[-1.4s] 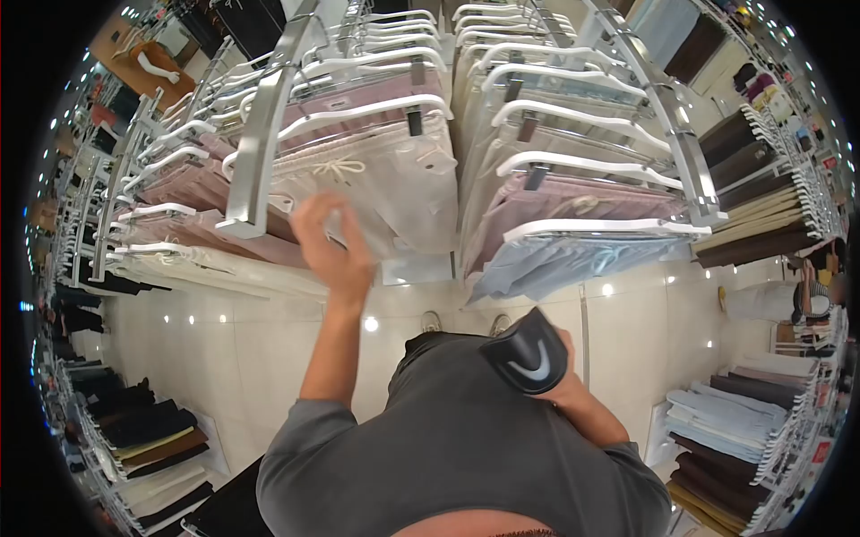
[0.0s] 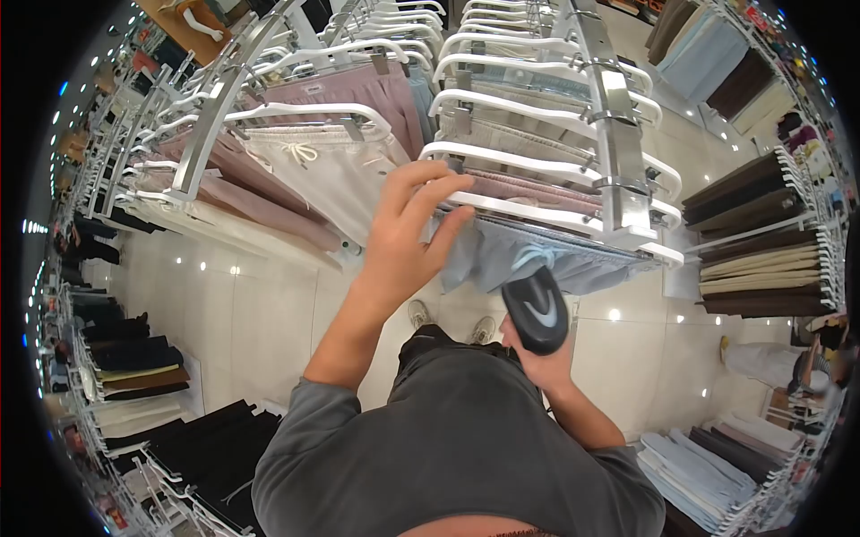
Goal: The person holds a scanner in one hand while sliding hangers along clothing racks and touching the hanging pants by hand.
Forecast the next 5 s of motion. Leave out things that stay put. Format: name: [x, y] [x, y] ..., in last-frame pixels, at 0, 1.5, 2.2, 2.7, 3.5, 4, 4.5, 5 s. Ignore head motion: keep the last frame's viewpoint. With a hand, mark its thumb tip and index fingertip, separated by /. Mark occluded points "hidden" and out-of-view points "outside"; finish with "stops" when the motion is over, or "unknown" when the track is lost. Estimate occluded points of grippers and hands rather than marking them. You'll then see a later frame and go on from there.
black handheld barcode scanner: [536, 310] [325, 276] [319, 287] [313, 278] [191, 258] [172, 268] [166, 278] [182, 275]
cream drawstring pants on hanger: [235, 231] [235, 231] [235, 231] [235, 231] [235, 231] [226, 217] [224, 221] [256, 242]
left hand: [468, 213]/[466, 186] [326, 297]/[341, 287] [318, 309]/[332, 301] [310, 312]/[315, 292] [144, 233]/[137, 229] [137, 203]/[130, 193] [137, 209]/[128, 208] [154, 224]/[148, 214]
right hand: [503, 328]/[509, 317] [312, 310]/[328, 278] [305, 325]/[319, 294] [298, 313]/[313, 287] [182, 281]/[192, 262] [165, 290]/[174, 263] [160, 296]/[167, 278] [178, 299]/[184, 274]

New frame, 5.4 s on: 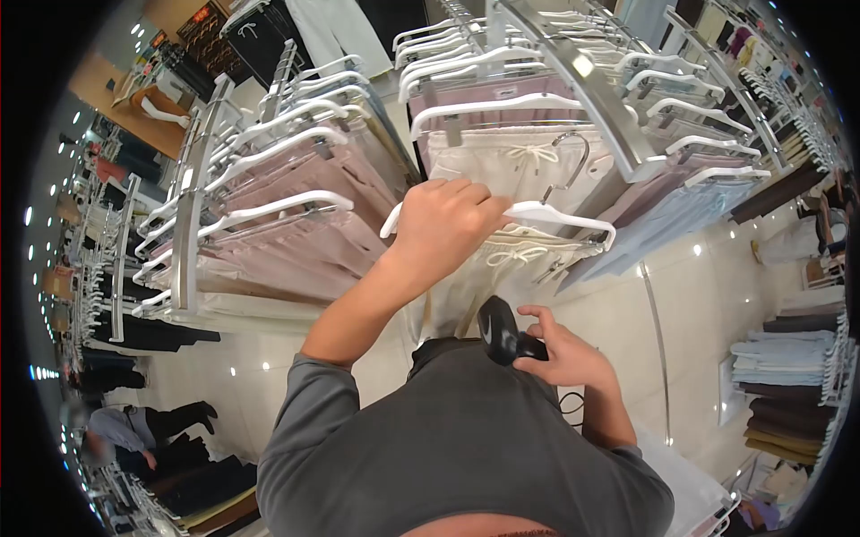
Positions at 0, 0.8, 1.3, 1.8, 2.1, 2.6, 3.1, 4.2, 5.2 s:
black handheld barcode scanner: [503, 333] [515, 297] [453, 317] [346, 310] [322, 308] [308, 323] [291, 316] [302, 368] [311, 363]
cream drawstring pants on hanger: [497, 268] [540, 231] [530, 221] [526, 232] stops
pale green pants on hanger: [235, 315] [235, 315] [235, 315] [235, 315] [235, 315] [235, 315] [257, 309] [361, 309] [338, 281]
dusty pink pants on hanger: [296, 255] [296, 255] [296, 255] [292, 253] [294, 250] [285, 226] stops
left hand: [501, 223]/[502, 206] [540, 186]/[530, 167] [441, 212]/[445, 192] [218, 256]/[203, 244] [227, 237]/[207, 217] [196, 304]/[187, 297] [153, 305]/[141, 295] [250, 305]/[237, 293] [227, 269]/[216, 258]
right hand: [521, 362]/[526, 307] [528, 329]/[526, 295] [460, 340]/[461, 308] [353, 347]/[354, 315] [321, 344]/[326, 316] [305, 347]/[312, 321] [289, 349]/[294, 324] [302, 402]/[297, 359] [309, 394]/[310, 355]

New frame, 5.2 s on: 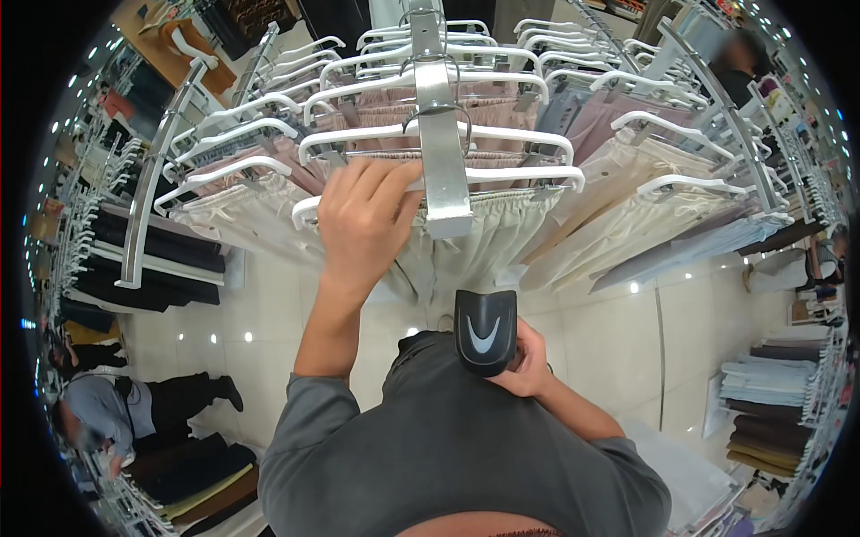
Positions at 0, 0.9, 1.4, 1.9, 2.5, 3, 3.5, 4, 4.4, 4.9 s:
black handheld barcode scanner: [485, 332] [643, 311] [668, 298] [668, 295] [629, 313] [490, 389] [428, 396] [328, 378] [282, 364] [265, 357]
off-white drawstring pants on hanger: [618, 181] [643, 157] [639, 160] [628, 177] [587, 241] [497, 300] [389, 305] [313, 277] [292, 272] [284, 276]
pale green pants on hanger: [464, 244] [441, 241] stops
left hand: [408, 192]/[417, 170] [683, 138]/[690, 124] [695, 156]/[680, 143] [690, 176]/[674, 167] [636, 234]/[628, 225] [454, 293]/[442, 283] [295, 296]/[281, 292] [174, 262]/[172, 257] [157, 249]/[155, 246] [161, 251]/[158, 249]
right hand: [480, 371]/[480, 323] [632, 342]/[633, 311] [659, 328]/[662, 303] [666, 327]/[663, 295] [634, 346]/[621, 313] [494, 411]/[474, 387] [435, 420]/[413, 390] [336, 403]/[319, 367] [286, 391]/[276, 358] [268, 385]/[260, 348]

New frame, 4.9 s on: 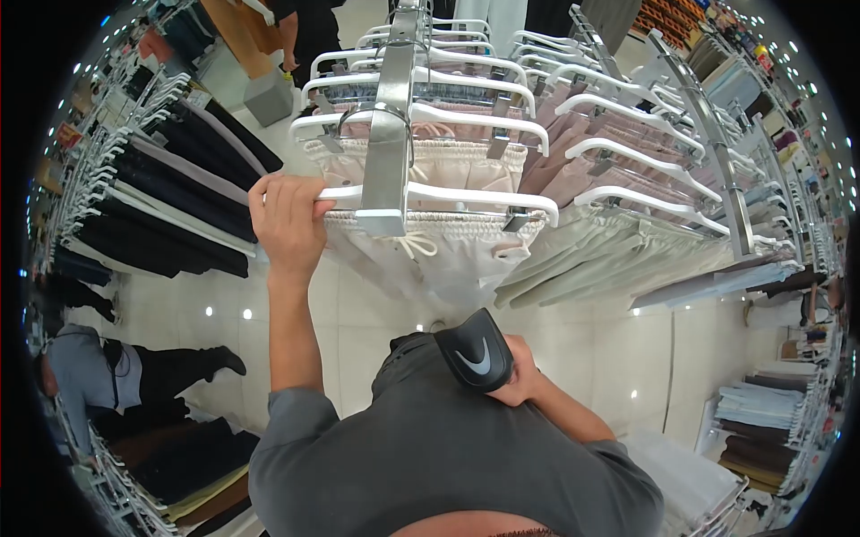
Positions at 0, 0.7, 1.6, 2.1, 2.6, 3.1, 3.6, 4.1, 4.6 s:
black handheld barcode scanner: [474, 352] [463, 351] [579, 371] [651, 341] [660, 350] [663, 323] [663, 306] [669, 324] [678, 308]
left hand: [337, 191]/[322, 187] [344, 178]/[328, 168] [456, 274]/[465, 261] [714, 438]/[719, 445] [749, 451]/[766, 464] [730, 413]/[712, 434] [677, 375]/[677, 381] [616, 351]/[616, 341] [696, 337]/[695, 327]
right hand: [477, 385]/[466, 340] [463, 387]/[456, 344] [575, 402]/[571, 364] [636, 368]/[639, 358] [647, 378]/[650, 365] [655, 352]/[656, 327] [672, 339]/[663, 311] [670, 349]/[668, 332] [684, 332]/[677, 315]

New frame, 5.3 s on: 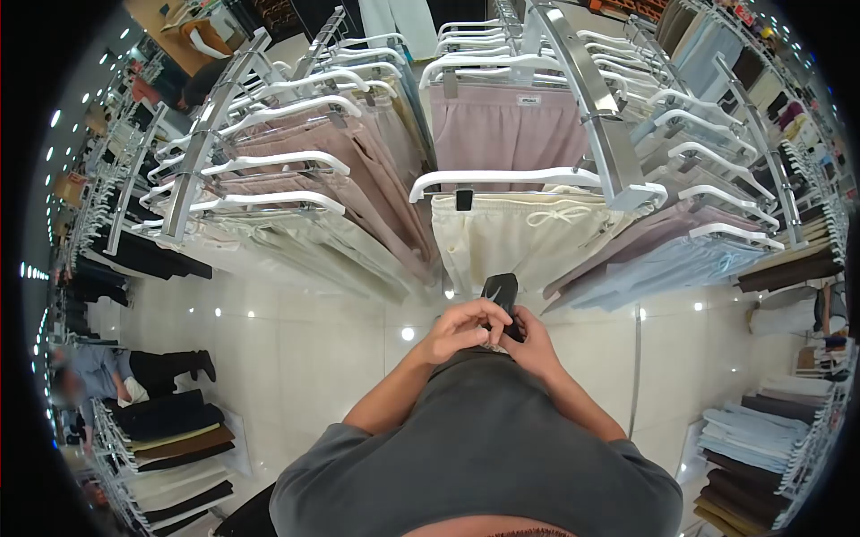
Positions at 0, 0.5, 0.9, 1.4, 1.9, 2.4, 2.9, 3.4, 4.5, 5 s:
black handheld barcode scanner: [501, 299] [514, 316] [517, 309] [499, 315] [498, 308] [510, 297] [507, 307] stops
left hand: [485, 335]/[508, 323] [482, 306]/[479, 313] [374, 377]/[372, 386] [430, 337]/[428, 342] [451, 317]/[446, 325] [446, 333]/[443, 338] [427, 347]/[430, 352] [435, 342]/[437, 346] [447, 224]/[452, 214] [503, 187]/[502, 171]
right hand: [493, 335]/[501, 312] [511, 344]/[518, 320] [513, 338]/[519, 313] [499, 345]/[506, 317] [496, 340]/[501, 315] [506, 332]/[510, 308] [503, 343]/[506, 315] [505, 347]/[509, 318] stops

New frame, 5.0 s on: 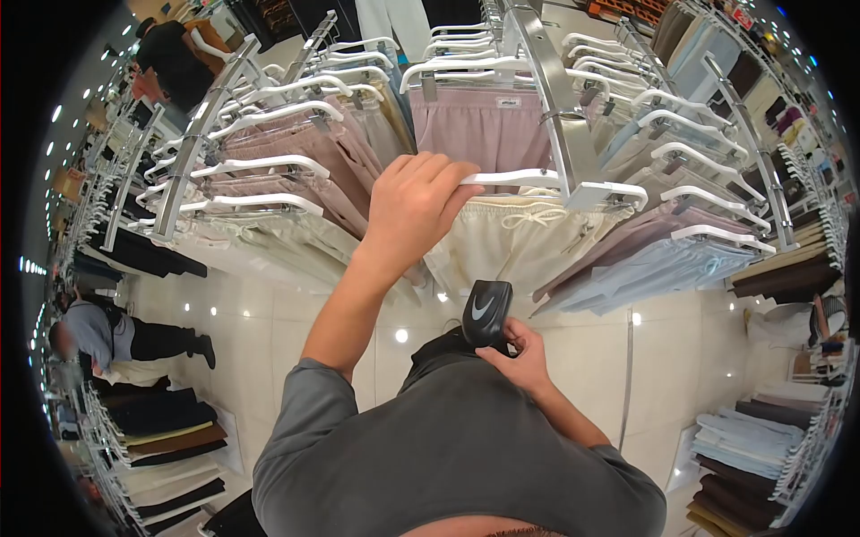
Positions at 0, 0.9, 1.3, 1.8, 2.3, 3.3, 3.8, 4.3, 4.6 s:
black handheld barcode scanner: [486, 314] [502, 293] [524, 291] [620, 313] [661, 319] [621, 331] [573, 318] [560, 305] [562, 300]
cream drawstring pants on hanger: [508, 235] [508, 226] [498, 214] [497, 193] stops
light blue drawstring pants on hanger: [652, 271] [652, 271] [652, 271] [652, 271] [655, 274] [530, 271] [501, 258] [503, 252] [495, 258]
left hand: [472, 189]/[469, 173] [479, 165]/[477, 149] [466, 151]/[462, 139] [656, 247]/[678, 237] [717, 247]/[716, 231] [541, 223]/[535, 211] [477, 193]/[471, 181] [480, 180]/[470, 168] [455, 189]/[450, 182]
right hand: [480, 351]/[486, 319] [494, 329]/[501, 299] [521, 329]/[523, 297] [621, 342]/[617, 320] [665, 347]/[661, 326] [636, 357]/[621, 327] [588, 353]/[570, 322] [568, 341]/[557, 309] [572, 340]/[559, 307]

